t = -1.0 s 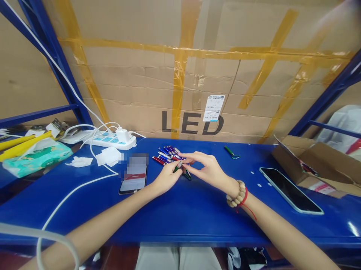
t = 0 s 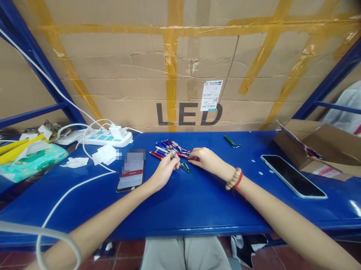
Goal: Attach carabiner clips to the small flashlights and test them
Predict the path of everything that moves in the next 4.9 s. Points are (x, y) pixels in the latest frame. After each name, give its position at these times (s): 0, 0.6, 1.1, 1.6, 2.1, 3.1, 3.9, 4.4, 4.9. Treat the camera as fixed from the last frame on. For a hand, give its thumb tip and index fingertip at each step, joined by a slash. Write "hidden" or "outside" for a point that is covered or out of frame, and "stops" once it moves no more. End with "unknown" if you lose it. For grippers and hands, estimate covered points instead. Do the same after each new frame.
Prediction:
small green flashlight: (173, 157) (175, 161) (177, 164) (171, 159) (169, 156) (172, 156) (174, 160) (173, 158) (179, 157)
green carabiner clip: (185, 168) (185, 168) (185, 168) (185, 168) (184, 160) (181, 161) (187, 156) (192, 166) (192, 166)
left hand: (180, 156)/(177, 162) (182, 161)/(178, 164) (183, 165)/(184, 168) (180, 160)/(175, 161) (181, 155)/(173, 159) (181, 155)/(174, 161) (189, 163)/(179, 162) (185, 155)/(177, 160) (185, 157)/(184, 165)
right hand: (189, 161)/(187, 161) (186, 157)/(185, 156) (184, 160)/(177, 157) (183, 161)/(179, 152) (181, 163)/(183, 165) (182, 160)/(182, 164) (187, 156)/(187, 159) (186, 153)/(184, 156) (187, 152)/(185, 153)

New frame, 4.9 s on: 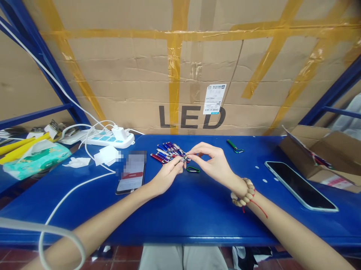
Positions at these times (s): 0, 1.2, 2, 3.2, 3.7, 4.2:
left hand: (185, 161)/(185, 169) (183, 165)/(188, 166) (182, 161)/(185, 160) (187, 160)/(183, 162) (183, 165)/(180, 168) (186, 162)/(183, 164)
right hand: (188, 156)/(186, 158) (185, 163)/(188, 167) (185, 164)/(185, 160) (185, 158)/(183, 158) (181, 165)/(185, 168) (185, 160)/(185, 162)

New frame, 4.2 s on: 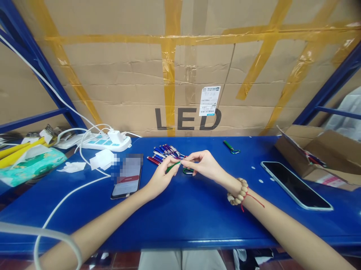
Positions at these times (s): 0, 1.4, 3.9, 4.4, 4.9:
right hand: (180, 162)/(181, 164) (183, 164)/(183, 163) (285, 142)/(286, 142) (296, 123)/(299, 129) (190, 157)/(189, 153)

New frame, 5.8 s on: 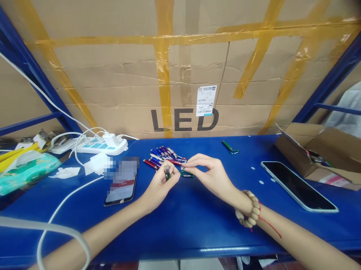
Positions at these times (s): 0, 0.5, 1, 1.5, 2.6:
small green flashlight: (168, 174) (175, 176) (178, 183) (178, 181) (177, 172)
left hand: (180, 171)/(171, 176) (179, 177)/(176, 184) (181, 187)/(178, 186) (180, 185)/(178, 185) (178, 173)/(183, 172)
right hand: (184, 169)/(181, 169) (183, 174)/(181, 177) (180, 181)/(183, 184) (177, 183)/(183, 186) (183, 176)/(183, 168)

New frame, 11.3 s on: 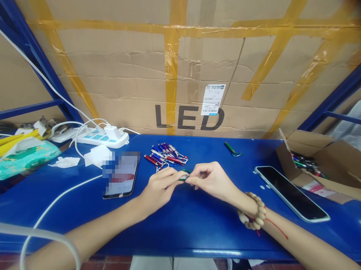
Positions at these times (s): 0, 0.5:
small green flashlight: (183, 178) (177, 174)
right hand: (182, 181)/(190, 183) (186, 177)/(186, 174)

